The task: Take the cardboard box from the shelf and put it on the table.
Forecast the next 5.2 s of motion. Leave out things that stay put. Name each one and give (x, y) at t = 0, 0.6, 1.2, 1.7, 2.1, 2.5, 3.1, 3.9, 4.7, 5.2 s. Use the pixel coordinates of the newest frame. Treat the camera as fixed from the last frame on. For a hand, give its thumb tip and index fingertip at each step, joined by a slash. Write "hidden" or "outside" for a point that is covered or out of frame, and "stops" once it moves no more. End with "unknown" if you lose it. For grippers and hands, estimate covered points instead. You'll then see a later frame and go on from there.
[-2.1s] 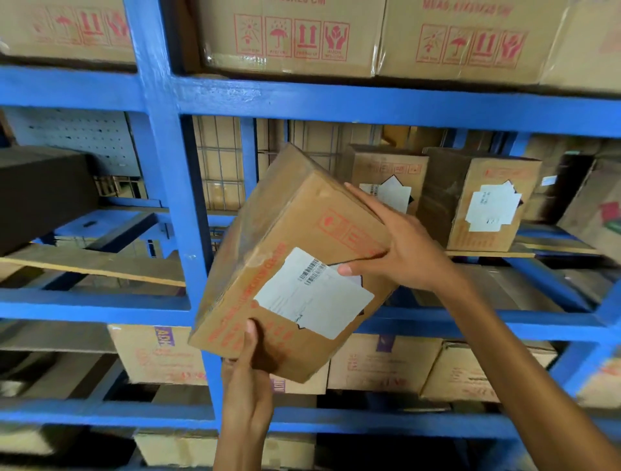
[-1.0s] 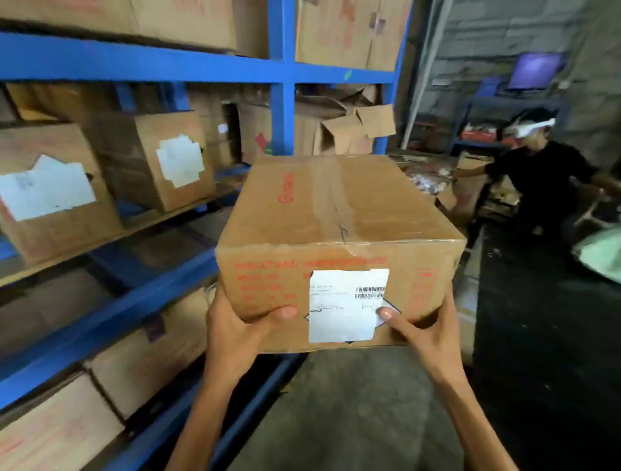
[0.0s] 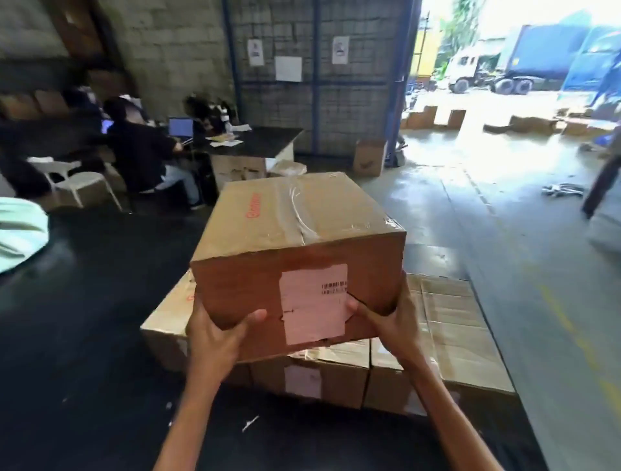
cardboard box with white barcode label: (299, 260) (479, 300) (471, 297) (470, 301) (463, 307) stops
left hand: (267, 315)/(226, 279) (444, 330)/(402, 283) (438, 335)/(400, 295) (426, 346)/(390, 309) (373, 422)/(360, 378) outside/(162, 462) unknown
right hand: (344, 302)/(382, 260) (525, 350)/(575, 327) (509, 355)/(550, 333) (499, 364)/(537, 346) (456, 409)/(497, 388) (242, 429)/(257, 384) unknown

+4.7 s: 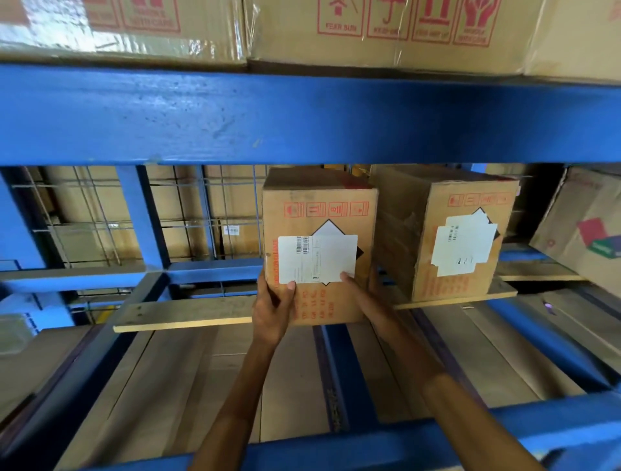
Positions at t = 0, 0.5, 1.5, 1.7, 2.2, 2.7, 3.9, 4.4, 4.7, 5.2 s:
cardboard box with white label over black diamond: (318, 245) (338, 283) (345, 304) (346, 299) (329, 394) outside hidden hidden hidden hidden
left hand: (294, 282)/(274, 268) (303, 377)/(273, 342) (315, 460)/(300, 414) (297, 440)/(288, 395) outside/(144, 468) unknown
right hand: (342, 274)/(356, 259) (373, 363)/(381, 355) (350, 377)/(334, 238) (346, 333)/(338, 210) outside/(469, 396) unknown

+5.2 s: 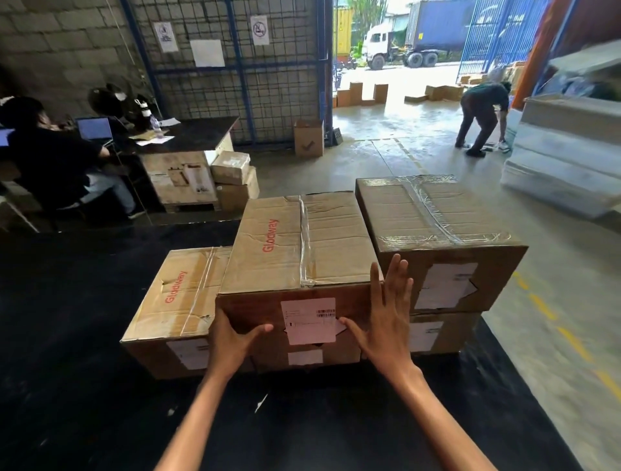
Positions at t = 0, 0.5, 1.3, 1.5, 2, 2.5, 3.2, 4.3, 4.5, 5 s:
cardboard box with white label over black diamond: (301, 272) (298, 257) (313, 268) stops
left hand: (273, 330)/(239, 296) (278, 304)/(241, 274) (153, 445)/(110, 411) outside unknown
right hand: (339, 313)/(382, 262) (345, 292)/(368, 242) (184, 404)/(181, 353) outside unknown

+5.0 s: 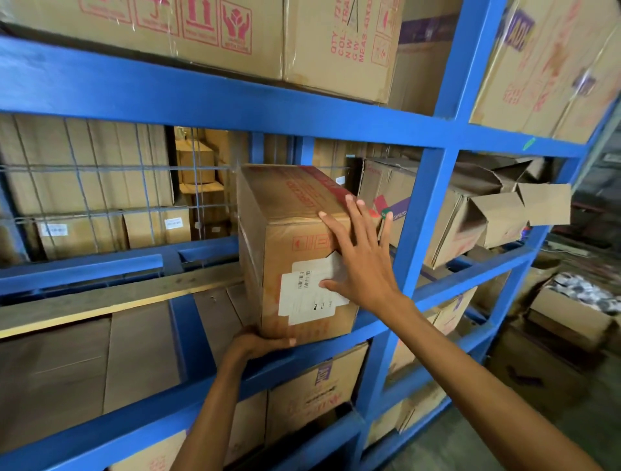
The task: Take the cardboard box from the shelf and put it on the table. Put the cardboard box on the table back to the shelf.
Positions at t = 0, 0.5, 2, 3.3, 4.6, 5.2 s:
cardboard box with overlapping white labels: (301, 254) (299, 240) outside hidden hidden hidden
left hand: (301, 343)/(269, 323) (278, 298)/(254, 287) outside unknown
right hand: (321, 288)/(327, 211) (311, 235)/(319, 167) outside unknown

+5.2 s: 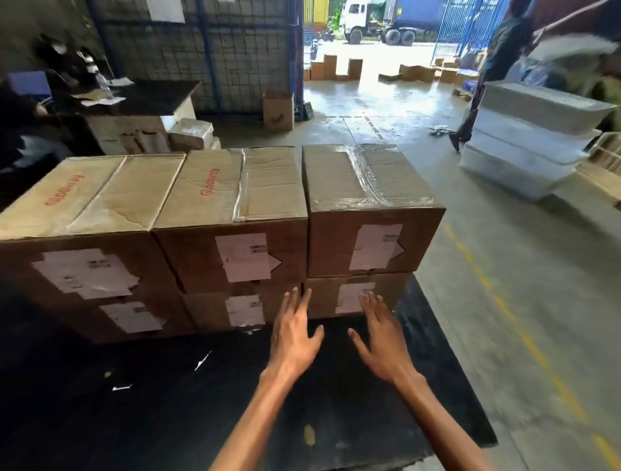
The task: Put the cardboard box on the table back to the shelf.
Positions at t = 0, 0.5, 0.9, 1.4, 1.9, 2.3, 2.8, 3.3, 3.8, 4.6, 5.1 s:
cardboard box with white barcode label: (369, 209) (369, 209) (371, 204) (378, 207) (388, 191) (382, 105) (110, 218) hidden hidden hidden hidden
left hand: (321, 321)/(304, 282) (358, 234)/(339, 184) (359, 225)/(339, 173) (373, 230)/(322, 219) (378, 218)/(338, 193) (371, 147)/(296, 85) (121, 340)/outside unknown
right hand: (348, 327)/(364, 291) (393, 228)/(406, 184) (398, 226)/(400, 176) (413, 229)/(434, 195) (426, 219)/(441, 191) (425, 157)/(458, 109) (231, 257)/(243, 138) unknown

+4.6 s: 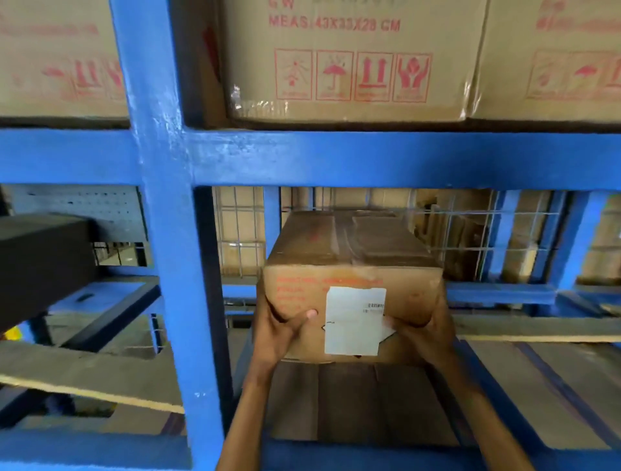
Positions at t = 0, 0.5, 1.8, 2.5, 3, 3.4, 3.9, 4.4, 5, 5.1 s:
cardboard box with white barcode label: (351, 284) (332, 270) (329, 271) (325, 291) hidden hidden hidden hidden hidden hidden
left hand: (319, 315)/(277, 275) (305, 288)/(271, 268) (319, 297)/(304, 271) outside/(509, 461) unknown
right hand: (389, 321)/(407, 302) (352, 293)/(387, 260) (338, 294)/(349, 267) outside unknown

